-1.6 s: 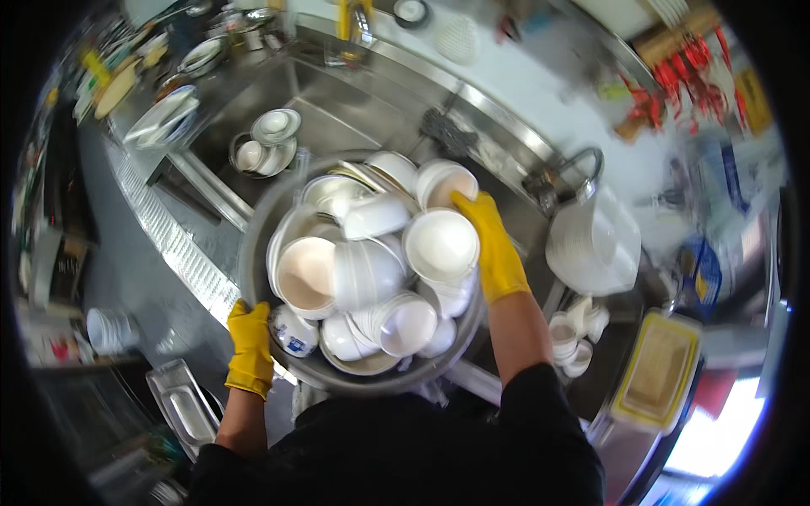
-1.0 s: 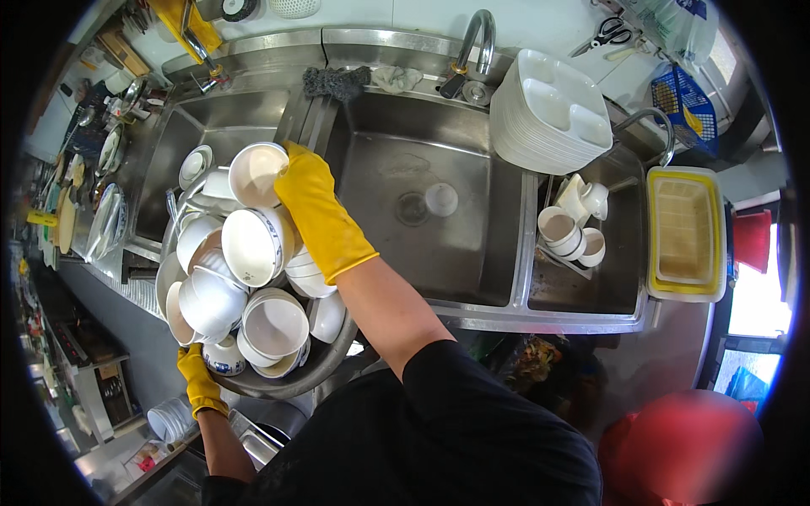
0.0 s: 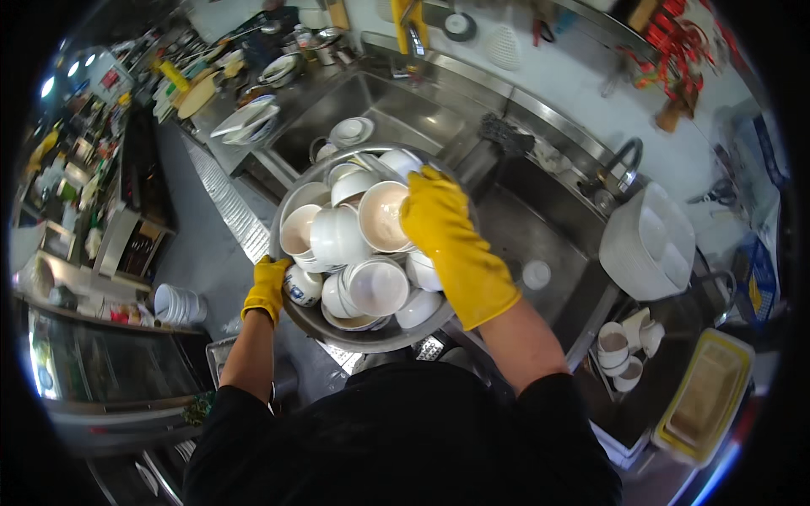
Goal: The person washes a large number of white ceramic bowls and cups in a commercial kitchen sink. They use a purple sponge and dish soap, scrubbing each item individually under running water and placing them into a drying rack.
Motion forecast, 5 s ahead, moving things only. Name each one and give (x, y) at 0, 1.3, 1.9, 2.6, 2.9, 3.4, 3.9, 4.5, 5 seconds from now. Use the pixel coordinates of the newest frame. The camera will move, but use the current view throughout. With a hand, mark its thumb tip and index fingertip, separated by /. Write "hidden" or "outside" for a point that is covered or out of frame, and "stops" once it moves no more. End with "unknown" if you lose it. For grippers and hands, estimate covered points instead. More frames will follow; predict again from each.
large steel basin of dishes: (373, 249) (340, 270) (376, 252) (379, 248) (373, 249) (351, 255) (315, 285) (306, 286) (322, 275)
stack of white bowls: (387, 216) (311, 266) (399, 217) (429, 206) (397, 209) (336, 234) (242, 304) (225, 312) (266, 281)
small white bowl: (535, 275) (522, 280) (498, 271) (395, 291) (389, 292) (342, 313) (293, 372) (281, 381) (302, 349)
left hand: (289, 258)/(285, 257) (242, 285)/(240, 283) (287, 262)/(279, 258) (292, 260)/(288, 258) (286, 261)/(283, 261) (265, 266)/(262, 263) (224, 315)/(222, 316) (221, 321)/(219, 322) (237, 306)/(236, 308)
right hand: (403, 195)/(407, 177) (513, 277)/(525, 273) (514, 285)/(515, 244) (396, 300)/(405, 268) (475, 302)/(493, 282) (500, 310)/(508, 299) (541, 256)/(560, 259) (460, 230)/(466, 219) (489, 294)/(484, 285)

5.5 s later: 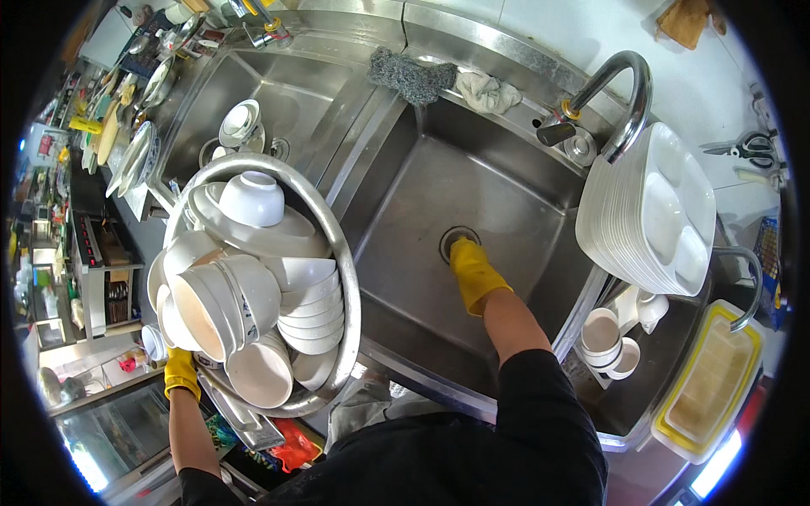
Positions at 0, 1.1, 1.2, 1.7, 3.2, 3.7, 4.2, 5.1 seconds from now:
large steel basin of dishes: (258, 286) (265, 282) (264, 283) (258, 277) (261, 249) (257, 274) (275, 278) (275, 277)
stack of white bowls: (206, 311) (211, 310) (211, 313) (201, 297) (211, 206) (207, 284) (250, 293) (303, 238)
small white bowl: (259, 372) (265, 371) (264, 374) (254, 363) (254, 295) (257, 353) (286, 360) (314, 320)
metal drain strainer: (459, 243) (463, 247) (462, 247) (461, 244) (565, 457) (460, 244) stops
left hand: (182, 340)/(186, 340) (182, 340)/(186, 335) (180, 336)/(185, 332) (177, 326)/(181, 320) (186, 300)/(187, 297) (176, 318)/(183, 316) (191, 320)/(192, 316) (206, 297)/(201, 286)
right hand: (457, 260)/(458, 252) (452, 263)/(459, 253) (449, 268)/(456, 258) (451, 269)/(454, 266) (553, 463)/(556, 462) (462, 260)/(461, 250) (450, 291)/(454, 279) (364, 211)/(371, 208)

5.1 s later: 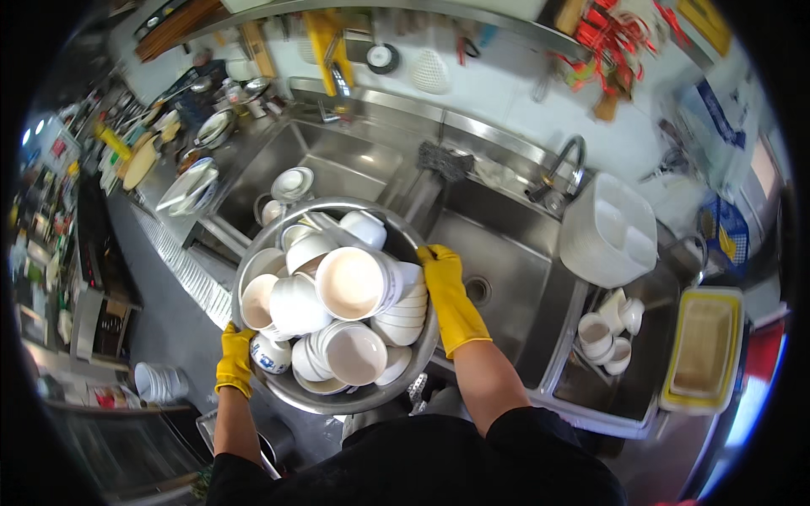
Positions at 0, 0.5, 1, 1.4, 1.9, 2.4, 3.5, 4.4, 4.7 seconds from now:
large steel basin of dishes: (337, 305) (330, 313) (324, 313) (319, 311) (315, 311) (312, 313) (317, 309) stops
stack of white bowls: (351, 283) (347, 300) (377, 300) (379, 297) (391, 299) (402, 304) (410, 305) (407, 309) (397, 295)
small white bowl: (356, 354) (344, 370) (347, 371) (343, 371) (360, 370) (371, 372) (381, 369) (527, 285) (527, 285)
left hand: (253, 327)/(246, 318) (239, 316)/(228, 304) (231, 315)/(217, 300) (225, 309)/(216, 294) (219, 295)/(211, 280) (216, 292)/(198, 274) (219, 278)/(208, 261) (224, 279)/(210, 256) (226, 281)/(211, 261)
right hand: (420, 248)/(421, 249) (416, 279)/(431, 258) (384, 304)/(389, 250) (397, 298)/(391, 258) (409, 301)/(402, 265) (417, 305)/(408, 269) (423, 304)/(415, 270) (421, 304)/(420, 272) (416, 293)/(415, 269)

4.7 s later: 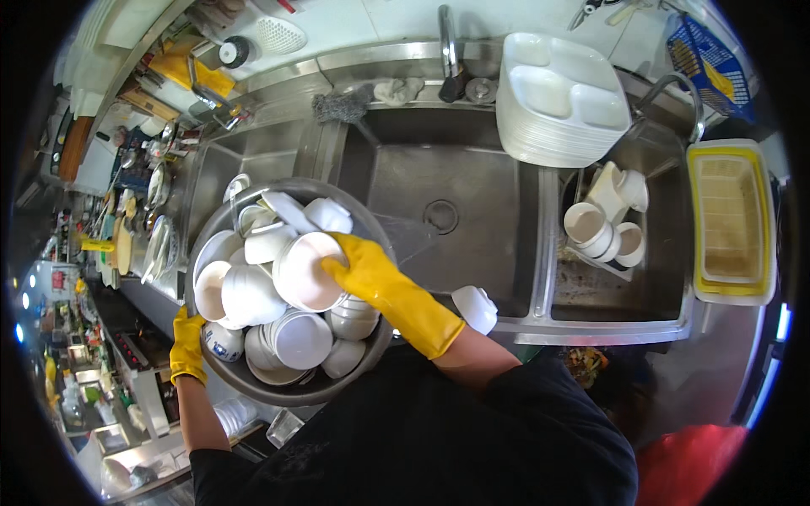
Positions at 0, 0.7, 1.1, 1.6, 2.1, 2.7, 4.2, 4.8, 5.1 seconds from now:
large steel basin of dishes: (292, 292) (301, 299) (327, 289) (320, 303) (324, 295) (329, 283) (321, 313) (321, 316) (313, 314)
stack of white bowls: (311, 271) (277, 297) (281, 295) (315, 332) (335, 313) (357, 261) (314, 355) (317, 366) (298, 383)
small white bowl: (475, 309) (475, 309) (475, 309) (460, 197) (462, 201) (351, 205) (285, 234) (284, 237) (273, 246)
round metal sink stopper: (481, 90) (481, 90) (481, 90) (481, 90) (481, 90) (481, 90) (484, 89) (456, 150) (440, 219)
left hand: (205, 311)/(191, 300) (219, 327)/(224, 323) (243, 325)/(239, 319) (239, 338)/(237, 330) (241, 329)/(237, 323) (255, 321)/(241, 319) (241, 357)/(235, 351) (239, 367)/(229, 360) (239, 368)/(225, 355)
right hand: (327, 261)/(324, 236) (295, 278)/(284, 241) (284, 284)/(280, 242) (465, 214)/(467, 186) (461, 204)/(458, 212) (370, 198)/(386, 200) (470, 99)/(481, 90) (454, 166)/(451, 149) (435, 240)/(441, 214)

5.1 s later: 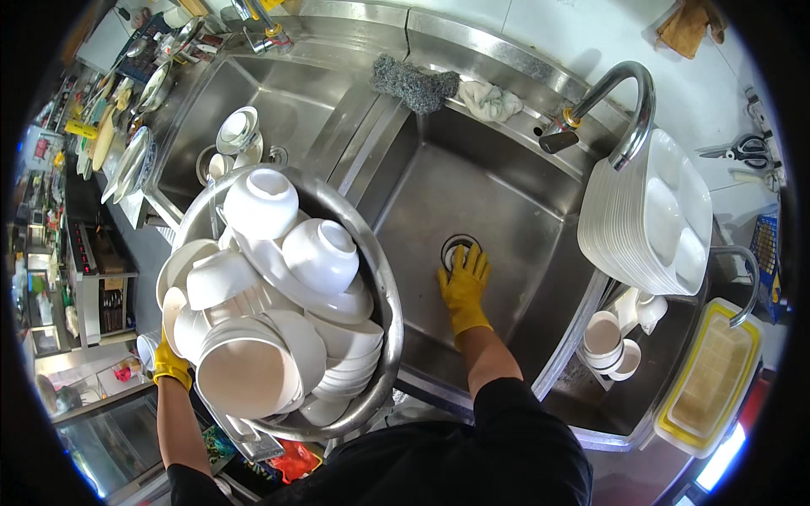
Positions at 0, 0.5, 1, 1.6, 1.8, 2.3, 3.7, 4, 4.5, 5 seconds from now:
large steel basin of dishes: (282, 301) (278, 306) (290, 296) (377, 292) (414, 275) (444, 270) (458, 267) (467, 255) (458, 250) (458, 250)
stack of white bowls: (247, 373) (236, 386) (293, 314) (420, 308) (470, 312) (529, 303) (537, 250) (540, 247) (530, 249) (530, 249)
small white bowl: (261, 204) (254, 209) (278, 192) (414, 172) (480, 164) (520, 177) hidden hidden hidden hidden
round metal sink stopper: (461, 254) (460, 252) (457, 276) hidden hidden hidden hidden hidden hidden hidden
left hand: (186, 340)/(173, 321) (185, 342)/(173, 325) (203, 290)/(197, 282) (257, 267)/(248, 257) (287, 246)/(277, 231) (329, 245)/(314, 232) (380, 266)/(371, 263) (386, 262)/(384, 257) (325, 310)/(330, 298) (204, 353)/(205, 347)
right hand: (444, 271)/(462, 247) (454, 255)/(470, 236) (392, 270)/(399, 261) (505, 273)/(515, 263) (546, 276)/(555, 269) (561, 267)/(563, 268) (542, 228)/(538, 232) (553, 234)/(548, 237) (544, 311)/(540, 307) (353, 264)/(365, 246)

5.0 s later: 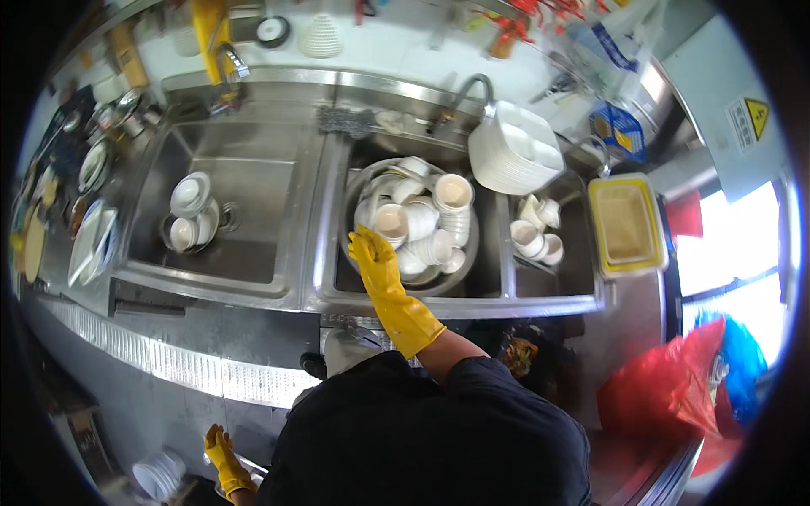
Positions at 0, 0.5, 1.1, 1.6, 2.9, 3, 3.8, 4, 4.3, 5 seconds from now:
small steel basin with bowls and plate: (192, 215) (192, 215) (204, 221) (206, 216) (400, 227) (450, 251) (479, 259) (475, 257) stops
left hand: (218, 430)/(216, 424) (280, 475)/(282, 471) (314, 482)/(318, 481) (296, 479)/(299, 479) (238, 410)/(243, 415) (249, 400)/(254, 405) (453, 255)/(440, 233) (450, 254)/(447, 234) (447, 255)/(448, 239) (442, 262)/(445, 237)
right hand: (356, 242)/(357, 230) (251, 211)/(254, 213) (237, 219)/(238, 221) (241, 219)/(240, 220) (414, 262)/(419, 255) (470, 274)/(471, 270) (468, 292)/(471, 286) (477, 298)/(478, 291) (488, 296)/(493, 282) (482, 304)/(487, 296)

